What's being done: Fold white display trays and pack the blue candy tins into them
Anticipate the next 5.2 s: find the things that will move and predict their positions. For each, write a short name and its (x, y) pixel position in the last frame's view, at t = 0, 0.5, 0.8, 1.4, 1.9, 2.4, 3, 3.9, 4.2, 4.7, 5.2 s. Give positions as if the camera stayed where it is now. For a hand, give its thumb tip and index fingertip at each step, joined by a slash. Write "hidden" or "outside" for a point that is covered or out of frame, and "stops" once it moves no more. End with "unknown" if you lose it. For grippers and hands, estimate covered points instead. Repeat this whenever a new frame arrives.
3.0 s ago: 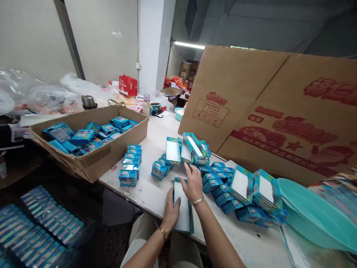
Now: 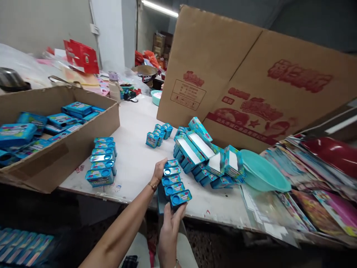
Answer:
white and blue display tray: (162, 201) (162, 201) (168, 201) (172, 199) (170, 199) (168, 201) (164, 195) (164, 197) (166, 198) (169, 200) (159, 189)
row of blue candy tins: (175, 183) (166, 181) (165, 183) (164, 181) (167, 184) (170, 191) (170, 192) (171, 193) (172, 193) (171, 195) (159, 184)
blue candy tin: (152, 140) (152, 140) (152, 140) (152, 140) (152, 140) (152, 140) (151, 142) (160, 153) (161, 166) (166, 169) (158, 160)
right hand: (169, 204)/(186, 200) (156, 216)/(170, 202) (167, 209)/(186, 188) (178, 181)/(177, 171) (172, 170)/(172, 161) (162, 167)/(165, 173) (151, 141)/(145, 135) (159, 153)/(160, 149) (162, 167)/(163, 162) (154, 165)/(154, 160) (166, 177)/(163, 169)

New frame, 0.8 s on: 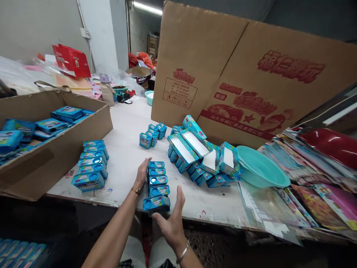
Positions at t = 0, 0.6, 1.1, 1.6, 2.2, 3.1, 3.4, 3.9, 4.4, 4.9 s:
white and blue display tray: (155, 205) (160, 202) (159, 202) (157, 204) (155, 198) (156, 200) (159, 201) (162, 202) (153, 191) (125, 158)
row of blue candy tins: (157, 185) (157, 183) (159, 186) (162, 193) (162, 194) (163, 195) (164, 195) (164, 197) (152, 187) (121, 153)
blue candy tin: (145, 141) (145, 141) (145, 141) (145, 141) (143, 143) (153, 154) (154, 168) (159, 171) (151, 162) (129, 137)
left hand: (146, 161)/(151, 161) (144, 176)/(148, 169) (150, 201)/(145, 180) (165, 220)/(148, 193) (148, 173)/(150, 169) (147, 174)/(137, 166) (148, 174)/(143, 165) (148, 173)/(146, 165) (153, 209)/(138, 192) (152, 185)/(146, 171)
right hand: (156, 212)/(176, 189) (168, 182)/(168, 172) (162, 172)/(163, 162) (152, 169)/(156, 175) (142, 143)/(136, 137) (150, 154)/(151, 150) (153, 169)/(153, 164) (144, 168)/(144, 162) (156, 179)/(155, 171) (185, 160)/(185, 159)

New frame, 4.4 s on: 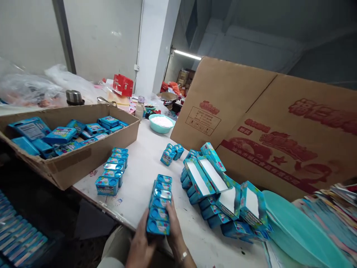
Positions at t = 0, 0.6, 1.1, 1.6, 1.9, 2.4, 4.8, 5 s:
white and blue display tray: (160, 214) (144, 167) stops
white and blue display tray: (199, 177) (196, 173) (154, 217) stops
row of blue candy tins: (160, 208) (141, 163) stops
blue candy tin: (164, 180) (151, 149) stops
row of blue candy tins: (172, 153) (172, 153) (172, 153) (172, 151) (169, 158) (167, 170) (160, 214) (158, 217)
left hand: (158, 237)/(147, 210) (163, 207)/(160, 189) (155, 173)/(151, 170) (173, 157)/(161, 154) (165, 153)/(159, 152) (161, 151)/(162, 160) (130, 198)/(141, 196) (131, 198)/(142, 198)
right hand: (169, 202)/(168, 192) (201, 190)/(202, 189) (161, 201)/(163, 201) (169, 142)/(172, 143) (169, 149)/(173, 152) (164, 190)/(179, 172) (177, 238)/(162, 200) (175, 242)/(163, 200)

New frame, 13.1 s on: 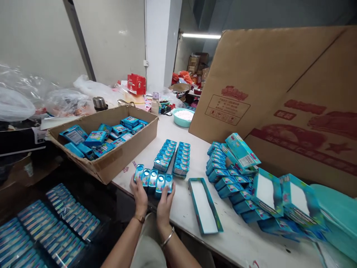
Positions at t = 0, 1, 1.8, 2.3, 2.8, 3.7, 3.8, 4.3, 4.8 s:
white and blue display tray: (204, 206) (204, 206) (204, 206) (204, 206) (205, 218) (206, 215) (204, 210) (205, 212) (204, 206)
row of blue candy tins: (153, 181) (174, 189) (211, 195) (211, 199) (209, 196) (210, 199) (208, 195) (210, 196) (208, 190)
left hand: (137, 177)/(135, 173) (170, 168)/(179, 170) (194, 178)/(204, 177) (201, 183)/(199, 178) (202, 170)/(205, 175) (202, 170)/(203, 177) (199, 169)/(202, 178) unknown
right hand: (167, 187)/(173, 183) (191, 187)/(194, 179) (220, 178)/(214, 170) (221, 183)/(213, 175) (217, 221)/(221, 204) (211, 224)/(226, 205) (207, 223)/(223, 202) (220, 218)/(220, 200) (241, 194)/(230, 188)

